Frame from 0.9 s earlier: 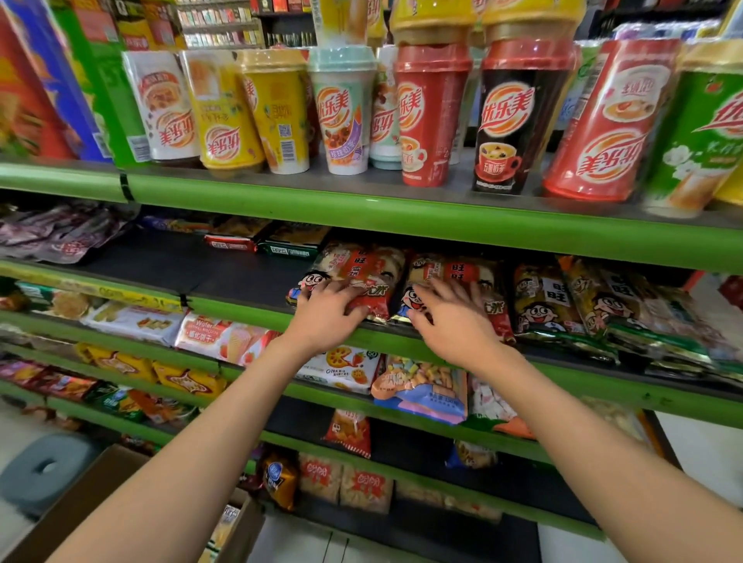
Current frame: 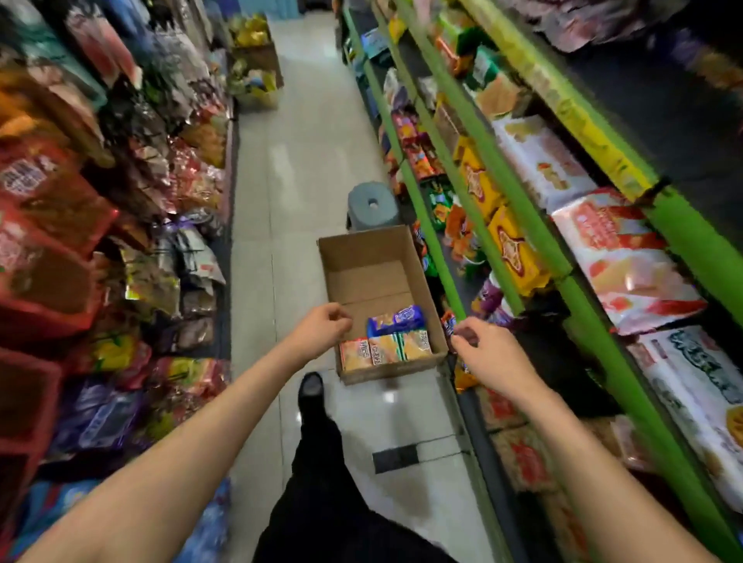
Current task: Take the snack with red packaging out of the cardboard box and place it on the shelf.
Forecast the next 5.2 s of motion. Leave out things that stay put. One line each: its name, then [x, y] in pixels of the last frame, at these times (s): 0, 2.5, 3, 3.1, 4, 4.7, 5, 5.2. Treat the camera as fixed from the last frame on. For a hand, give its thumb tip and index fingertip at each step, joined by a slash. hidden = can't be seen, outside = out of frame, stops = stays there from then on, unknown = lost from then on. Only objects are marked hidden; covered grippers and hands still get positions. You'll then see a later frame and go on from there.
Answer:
pair of red biscuit packs: [355, 354] [355, 340] [368, 247] [369, 226] [520, 74] outside [731, 50] [731, 56]
red biscuit pack: hidden hidden hidden hidden [482, 127] [661, 111] [663, 99] [665, 103]
red biscuit pack: hidden hidden hidden hidden [476, 155] [640, 137] [644, 122] [644, 126]
left hand: [345, 326]/[351, 324] [367, 308]/[366, 316] [357, 214]/[364, 225] [357, 191]/[366, 208] [477, 21]/[500, 74] [709, 12]/[702, 56] [712, 9]/[708, 51] [702, 25]/[698, 68]
right hand: [453, 340]/[451, 337] [378, 346]/[364, 338] [367, 233]/[380, 243] [371, 208]/[381, 220] [555, 86]/[555, 93] outside outside outside

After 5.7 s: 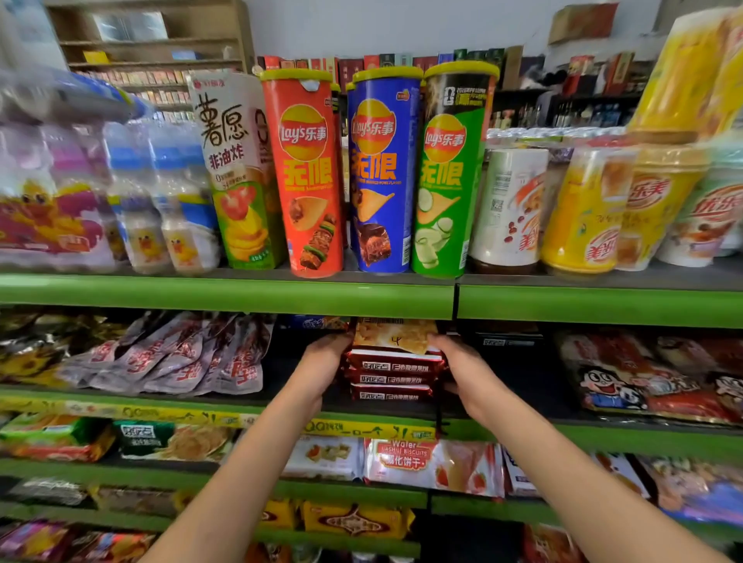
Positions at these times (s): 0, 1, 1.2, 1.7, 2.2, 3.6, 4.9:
pair of red biscuit packs: [394, 344] [407, 395] [416, 394] [425, 403] [450, 400] [511, 376] [527, 378]
red biscuit pack: [392, 380] [390, 335] [390, 335] [390, 335] [384, 341] [313, 342] [313, 342]
red biscuit pack: [392, 395] hidden hidden [311, 385] stops
red biscuit pack: [440, 332] [440, 332] [440, 332] [440, 332] [440, 332] [426, 329] [431, 356]
left hand: [351, 335]/[360, 340] [379, 391]/[382, 379] [383, 389]/[389, 379] [390, 389]/[397, 383] [388, 359]/[407, 376] [408, 326]/[403, 338] [407, 389]/[412, 358]
right hand: [425, 333]/[426, 340] [439, 404]/[439, 378] [447, 404]/[445, 379] [458, 413]/[455, 394] [474, 399]/[470, 387] [534, 371]/[543, 367] [552, 381]/[546, 372]

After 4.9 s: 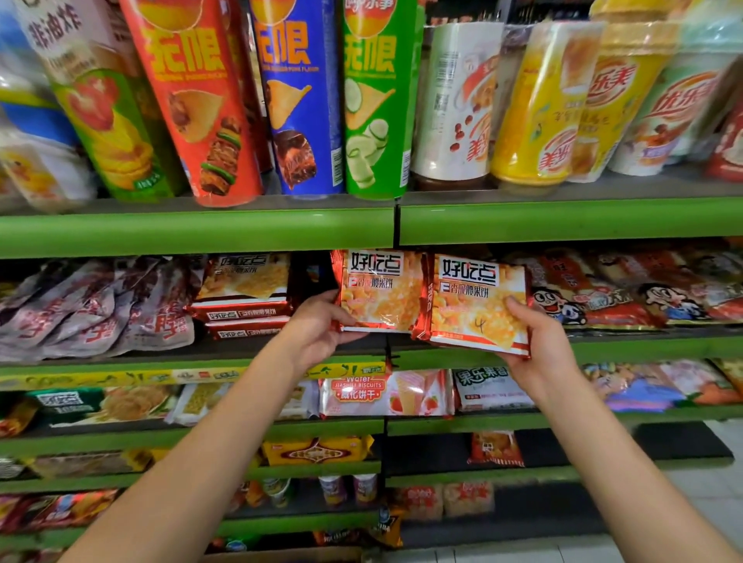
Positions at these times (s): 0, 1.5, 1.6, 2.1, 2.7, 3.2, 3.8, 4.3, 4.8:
pair of red biscuit packs: [476, 304] [478, 302] [493, 308] [470, 363] [465, 376] [462, 354] [414, 361] [391, 304] [384, 282]
red biscuit pack: [380, 290] [379, 294] [374, 307] [308, 395] [307, 399] [346, 395] [339, 359] [388, 257] [386, 288]
left hand: [356, 326]/[360, 294] [348, 322]/[349, 297] [336, 337]/[347, 319] [366, 403]/[390, 401] [358, 405]/[390, 406] [306, 374]/[317, 379] [355, 357]/[364, 355] [374, 334]/[355, 286] [372, 297]/[359, 283]
right hand: [499, 305]/[495, 297] [506, 301]/[491, 295] [514, 314]/[492, 311] [426, 389]/[398, 398] [418, 412]/[403, 404] [497, 351]/[465, 351] [448, 351]/[433, 349] [415, 308]/[431, 269] [407, 290]/[429, 260]

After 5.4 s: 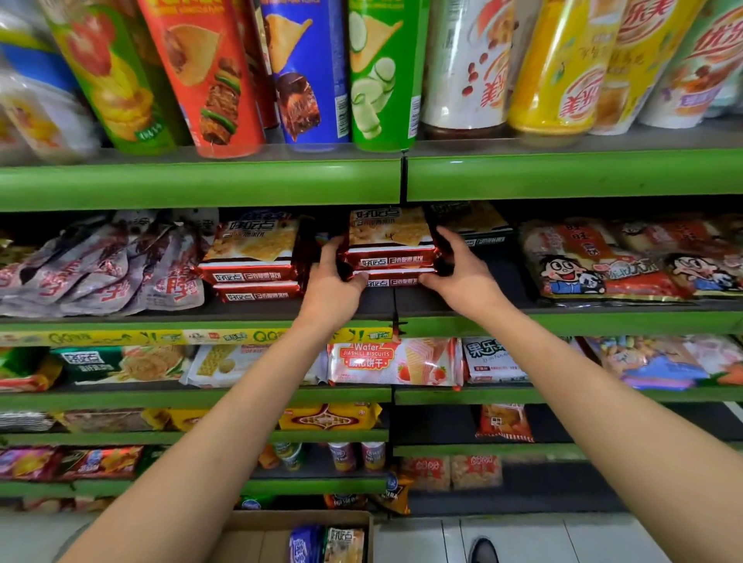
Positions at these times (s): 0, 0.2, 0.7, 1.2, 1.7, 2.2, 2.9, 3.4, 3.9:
pair of red biscuit packs: [390, 236] [387, 233] [383, 220] stops
red biscuit pack: [252, 246] [252, 246] [252, 246] [252, 246] [252, 246] [261, 244] [370, 251] [370, 297] [309, 368]
red biscuit pack: [258, 293] [258, 293] [258, 293] [258, 293] [258, 293] [265, 290] [382, 289] [449, 307] [439, 364]
red biscuit pack: [391, 279] [386, 274] [387, 243] [387, 243] [363, 235] stops
left hand: [362, 273]/[342, 241] [361, 265]/[346, 234] [370, 233]/[363, 215] [369, 237]/[355, 217] [334, 260]/[347, 249] [235, 248]/[226, 253] [363, 266]/[360, 262] [360, 306]/[355, 284] [277, 339]/[295, 340]
right hand: [419, 277]/[437, 227] [417, 271]/[426, 222] [409, 242]/[413, 208] [415, 238]/[424, 207] [380, 259]/[370, 258] [282, 246]/[302, 250] [399, 261]/[404, 244] [429, 303]/[422, 292] [462, 340]/[444, 341]

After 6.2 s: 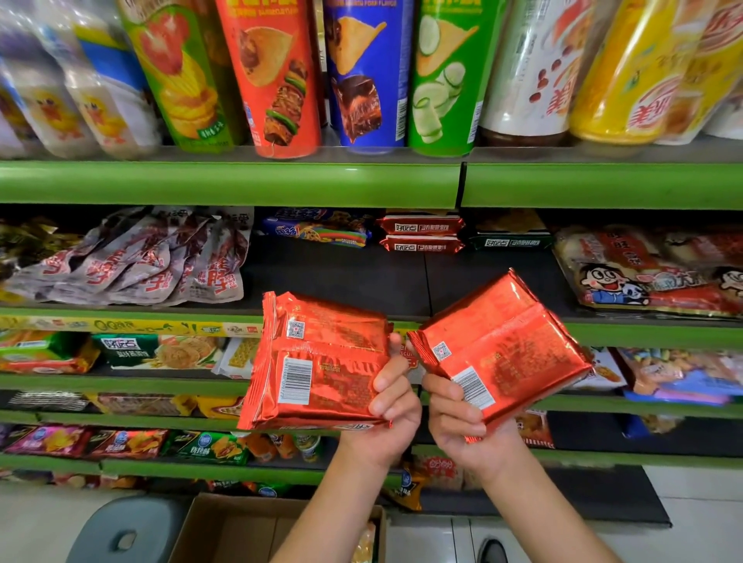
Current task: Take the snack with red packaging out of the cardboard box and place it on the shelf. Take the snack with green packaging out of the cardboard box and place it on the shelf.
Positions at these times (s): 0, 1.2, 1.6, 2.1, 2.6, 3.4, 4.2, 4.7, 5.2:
red biscuit pack: hidden [432, 246] [428, 261] [425, 248] stops
red biscuit pack: [502, 354] [430, 285] [427, 299] [419, 292] [422, 291] stops
right hand: [431, 361]/[417, 367] [466, 239]/[450, 247] [466, 268]/[470, 242] [430, 283]/[453, 226] [439, 295]/[465, 226] [436, 378]/[433, 377] outside unknown

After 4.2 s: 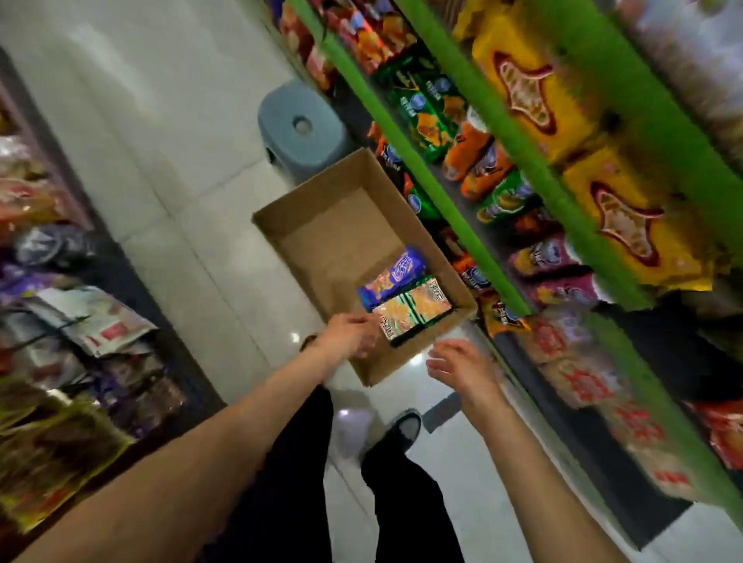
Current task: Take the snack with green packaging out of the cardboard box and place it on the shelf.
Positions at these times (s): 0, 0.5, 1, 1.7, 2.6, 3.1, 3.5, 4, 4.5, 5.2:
stack of green biscuit packs: [397, 318] [397, 318] [398, 319] [390, 295] outside hidden hidden hidden hidden hidden
green biscuit pack: [397, 316] [397, 316] [399, 318] [391, 293] hidden hidden hidden hidden hidden hidden
left hand: [372, 330]/[379, 325] [371, 295]/[373, 302] [390, 294]/[388, 304] [382, 267]/[385, 285] unknown

